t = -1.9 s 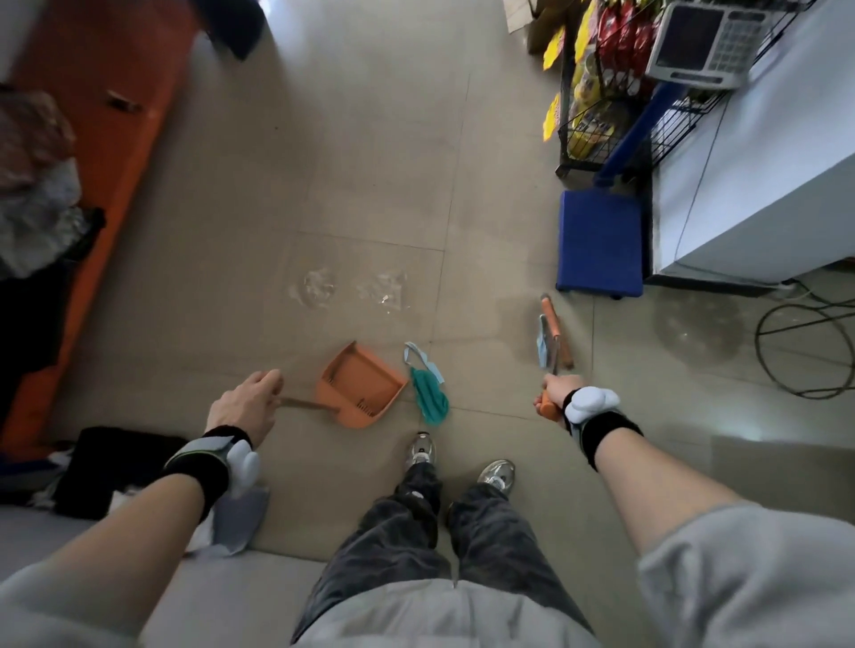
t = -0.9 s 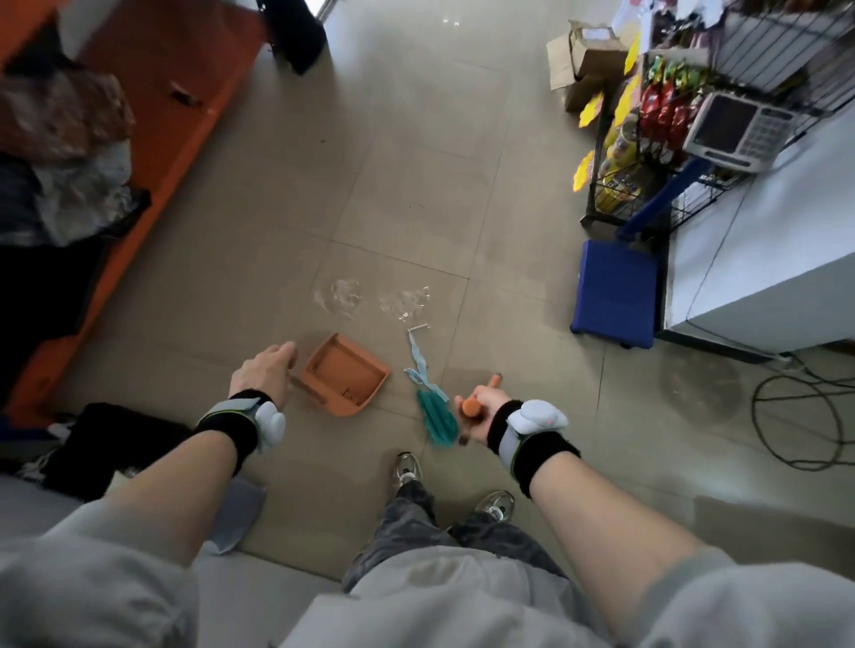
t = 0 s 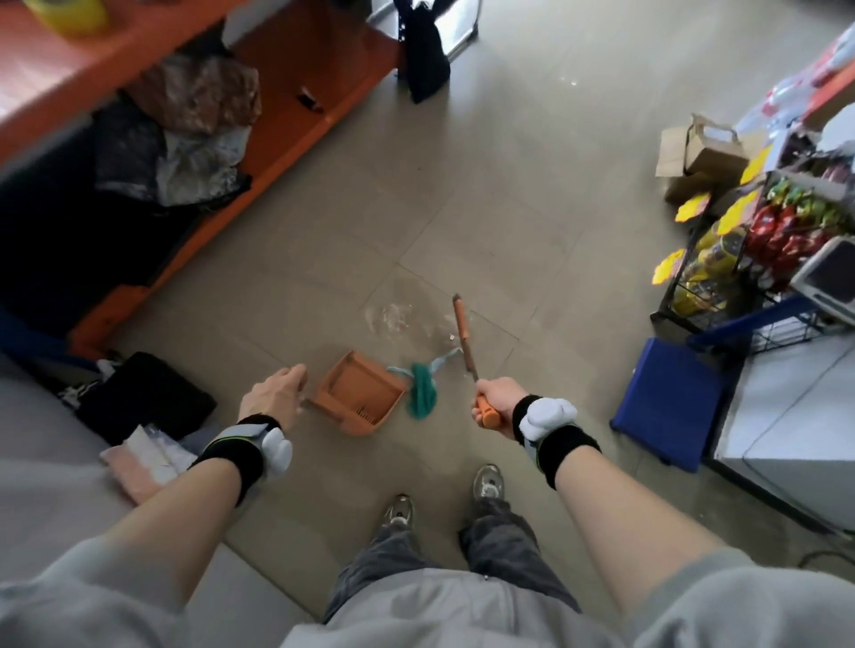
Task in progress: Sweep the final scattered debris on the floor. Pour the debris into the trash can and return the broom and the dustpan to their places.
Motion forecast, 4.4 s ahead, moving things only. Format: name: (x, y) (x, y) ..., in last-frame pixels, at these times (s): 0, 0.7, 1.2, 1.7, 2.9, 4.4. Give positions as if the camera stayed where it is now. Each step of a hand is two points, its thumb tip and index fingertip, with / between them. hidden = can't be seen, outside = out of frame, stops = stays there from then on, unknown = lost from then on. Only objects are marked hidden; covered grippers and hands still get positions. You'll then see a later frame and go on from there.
orange broom with metal handle: (468, 350) (444, 341) (501, 350) (515, 390) (750, 616) hidden
orange long-handled dustpan: (358, 394) (391, 423) (401, 458) (425, 453) (703, 564) hidden
teal green glove: (422, 390) (422, 390) (422, 390) (442, 399) (574, 443) outside
light blue face mask: (444, 359) (444, 359) (444, 359) (459, 369) hidden hidden
clear plastic wrapper: (390, 318) (419, 346) (465, 371) (452, 375) hidden hidden
clear plastic wrapper: (438, 330) (438, 330) (438, 330) (451, 360) hidden hidden
left hand: (298, 400)/(298, 390) (331, 461)/(332, 446) (324, 479)/(329, 472) (377, 463)/(382, 442) (664, 507)/(682, 511) unknown
right hand: (478, 395)/(478, 398) (504, 397)/(494, 391) (562, 416)/(545, 409) (533, 440)/(529, 438) outside outside

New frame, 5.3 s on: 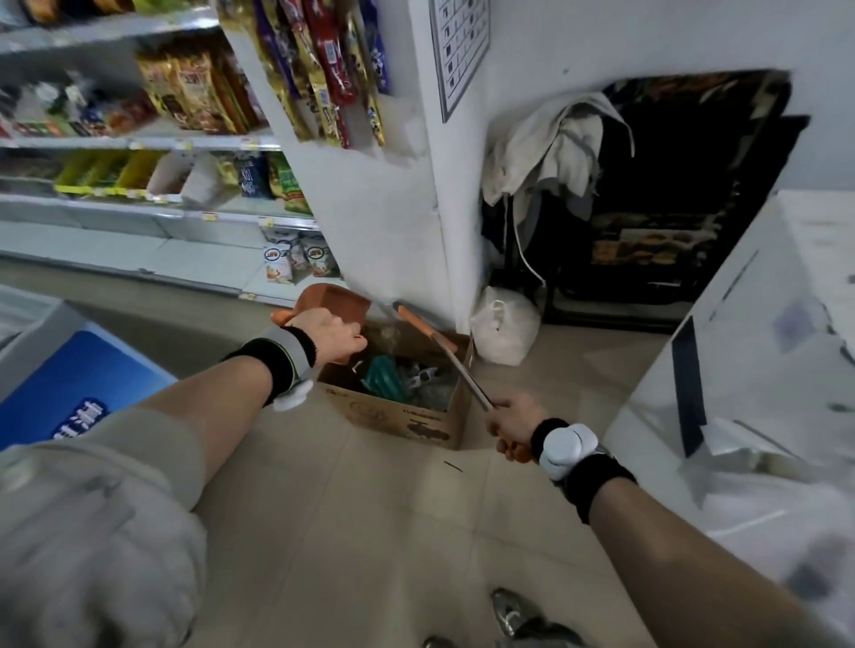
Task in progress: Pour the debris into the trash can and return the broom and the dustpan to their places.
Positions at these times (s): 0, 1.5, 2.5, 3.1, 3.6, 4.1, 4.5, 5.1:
orange broom with metal handle: (452, 358) (515, 325) (497, 286) (489, 291) (483, 289) (491, 275) (493, 270) (500, 266)
orange long-handled dustpan: (334, 307) (478, 357) (475, 327) (476, 317) (474, 325) (482, 320) (482, 322) (489, 326)
left hand: (337, 334)/(356, 336) (464, 221)/(506, 228) (501, 260)/(507, 270) (486, 283)/(499, 293) (490, 280)/(502, 279) (494, 267)/(513, 268) (508, 295)/(519, 279) (514, 296)/(526, 282)
right hand: (496, 426)/(486, 426) (521, 162)/(513, 205) (511, 258)/(516, 250) (497, 276)/(503, 268) (495, 261)/(501, 256) (501, 247)/(509, 244) (506, 244)/(512, 242) (510, 250)/(517, 247)

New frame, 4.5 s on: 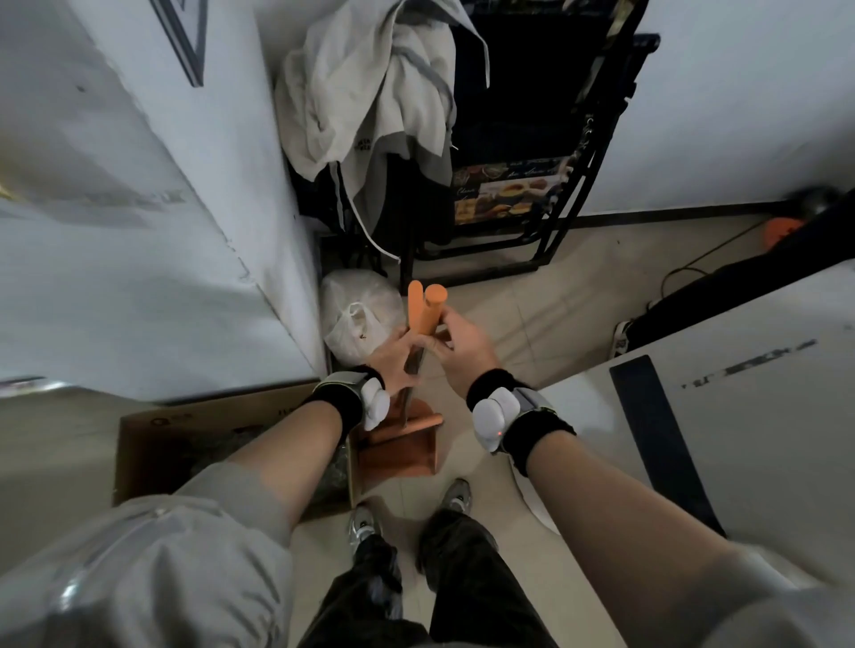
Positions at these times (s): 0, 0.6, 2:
left hand: (422, 382)/(427, 346) (427, 373)/(434, 342) (414, 379)/(411, 362)
right hand: (419, 333)/(422, 319) (427, 341)/(432, 327) (407, 358)/(407, 342)

